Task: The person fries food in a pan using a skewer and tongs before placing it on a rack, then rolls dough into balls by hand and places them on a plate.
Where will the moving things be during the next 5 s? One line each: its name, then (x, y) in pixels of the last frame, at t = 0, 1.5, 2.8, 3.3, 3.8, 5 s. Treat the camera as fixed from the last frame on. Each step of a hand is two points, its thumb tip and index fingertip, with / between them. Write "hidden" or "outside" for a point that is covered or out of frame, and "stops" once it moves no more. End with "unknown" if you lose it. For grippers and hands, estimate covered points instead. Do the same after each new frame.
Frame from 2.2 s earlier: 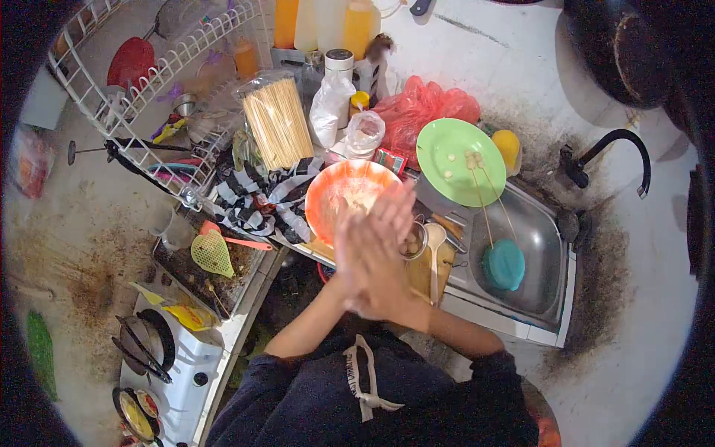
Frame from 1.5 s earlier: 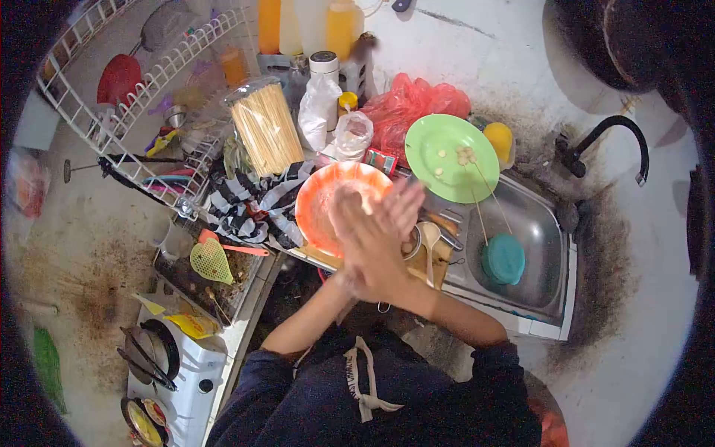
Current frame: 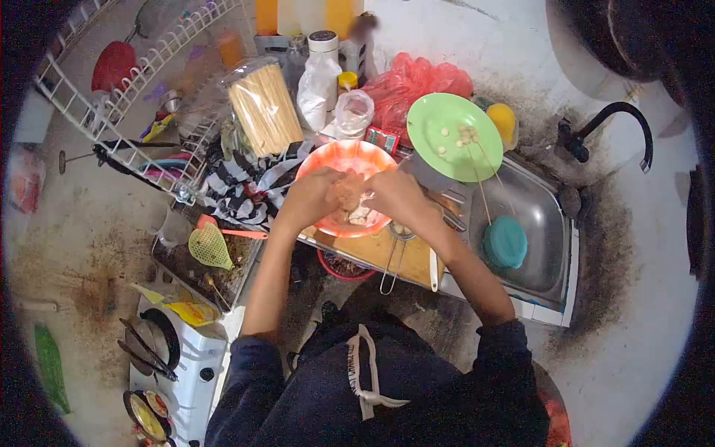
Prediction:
small dough ball: hidden (336, 207) (304, 216) (331, 198) (332, 213) (316, 204)
left hand: (336, 199)/(344, 174) (313, 162)/(338, 143) (284, 182)/(296, 159) (299, 165)/(319, 142) (303, 173)/(312, 156) (278, 170)/(294, 142)
right hand: (368, 201)/(370, 194) (345, 217)/(335, 195) (355, 107)/(359, 105) (339, 188)/(335, 179) (345, 220)/(327, 204) (358, 232)/(347, 203)

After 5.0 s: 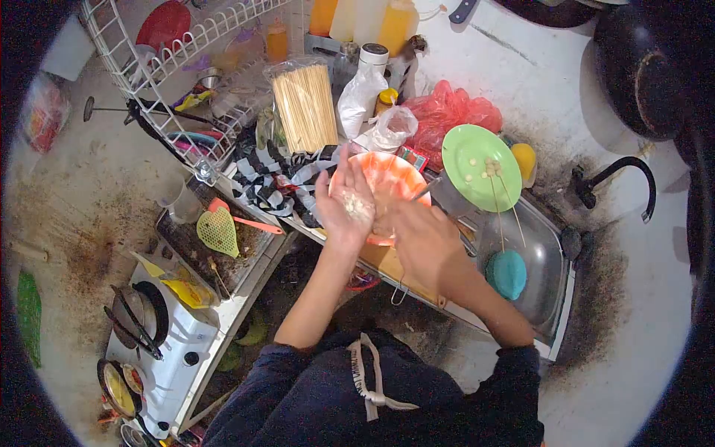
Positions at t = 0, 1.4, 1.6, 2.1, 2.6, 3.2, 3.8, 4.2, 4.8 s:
small dough ball: (355, 207) hidden hidden hidden hidden hidden (421, 191) hidden hidden
left hand: (325, 167)/(345, 145) (377, 196)/(412, 177) (375, 189)/(407, 173) (378, 193)/(401, 181) (348, 181)/(367, 163) (343, 175)/(372, 158) (404, 198)/(395, 166) (411, 204)/(401, 169) (406, 202)/(405, 188)
right hand: (397, 239)/(390, 211) (358, 214)/(374, 171) (358, 229)/(361, 182) (383, 186)/(383, 155) (364, 203)/(361, 165) (354, 233)/(353, 190) (463, 163)/(422, 130) unknown

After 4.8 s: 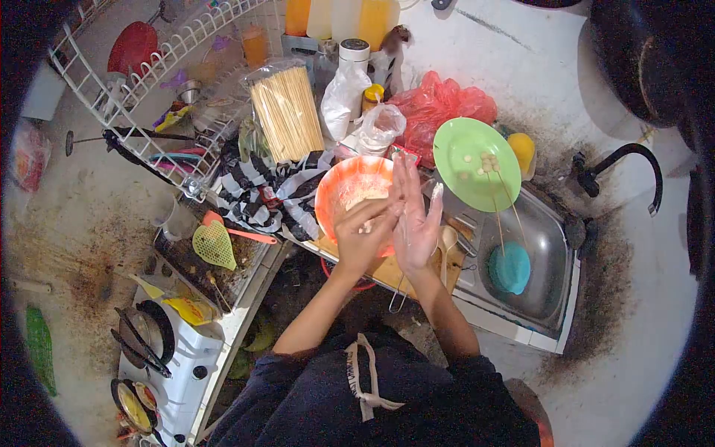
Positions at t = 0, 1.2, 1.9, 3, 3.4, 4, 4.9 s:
left hand: (395, 213)/(393, 198) (327, 182)/(351, 176) (349, 185)/(374, 172) (335, 168)/(359, 161) (339, 184)/(366, 174) (352, 193)/(350, 174) (353, 203)/(352, 193)
right hand: (443, 189)/(413, 155) (387, 132)/(389, 131) (374, 202)/(368, 189) (350, 231)/(347, 195) (382, 197)/(369, 181) (367, 222)/(362, 205) (377, 229)/(372, 218)

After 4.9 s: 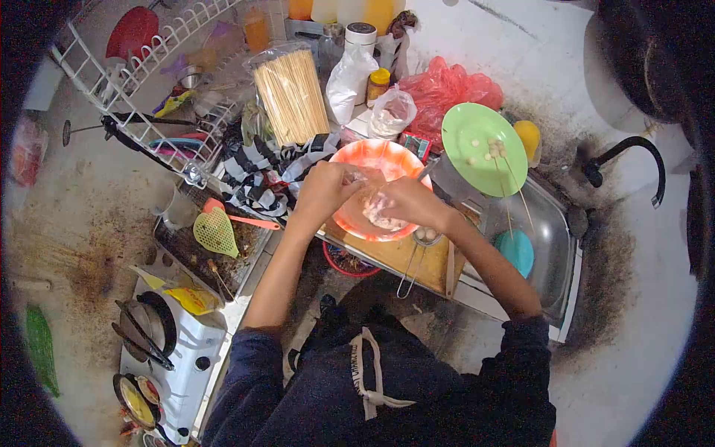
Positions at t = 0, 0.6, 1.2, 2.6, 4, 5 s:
left hand: (362, 185)/(361, 175) (382, 194)/(380, 180) (373, 209)/(374, 192) (357, 184)/(390, 166) (366, 173)/(389, 152) (410, 163)/(441, 152)
right hand: (386, 212)/(380, 202) (401, 188)/(393, 182) (420, 183)/(407, 175) (362, 229)/(364, 180) (376, 215)/(389, 162) (399, 195)/(435, 162)

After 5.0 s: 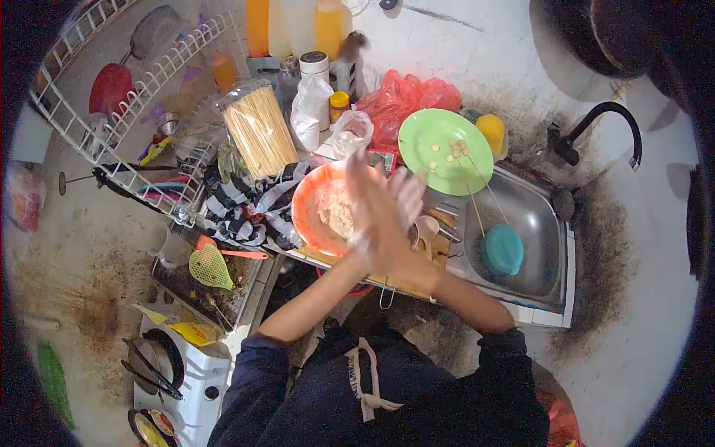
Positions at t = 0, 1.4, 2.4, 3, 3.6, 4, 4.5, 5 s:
small dough ball: hidden hidden hidden hidden hidden hidden (335, 219) (314, 217)
left hand: (362, 178)/(394, 162) (409, 96)/(427, 100) (336, 221)/(343, 202) (340, 201)/(346, 185) (323, 189)/(347, 173) (321, 195)/(335, 176) (307, 179)/(318, 160) (278, 186)/(288, 167)
right hand: (355, 210)/(385, 174) (457, 129)/(458, 103) (355, 234)/(352, 212) (362, 222)/(358, 208) (330, 210)/(338, 173) (322, 210)/(328, 171) (340, 223)/(339, 206) (356, 223)/(354, 213)

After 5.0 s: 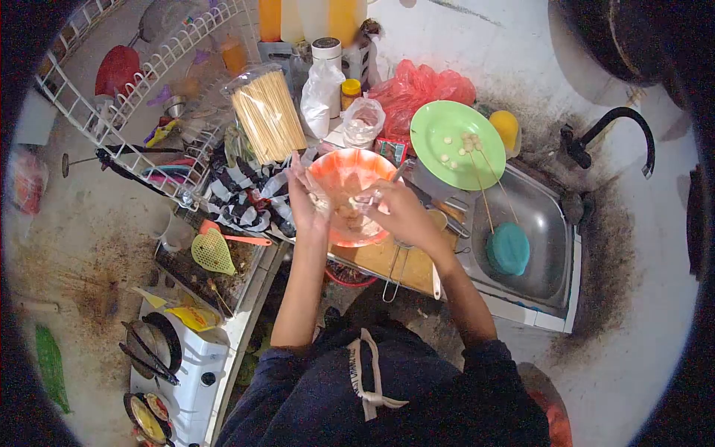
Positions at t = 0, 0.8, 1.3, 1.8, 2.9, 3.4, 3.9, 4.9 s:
left hand: (285, 171)/(296, 152) (327, 174)/(346, 151) (328, 168)/(362, 148) (313, 210)/(307, 167) (327, 165)/(370, 147) (352, 178)/(342, 164) (317, 168)/(338, 149) (438, 114)/(467, 110)
right hand: (363, 212)/(362, 202) (337, 189)/(337, 157) (334, 190)/(335, 152) (316, 230)/(315, 170) (345, 190)/(368, 139) (339, 197)/(359, 147) (340, 213)/(336, 164) (436, 119)/(450, 74)

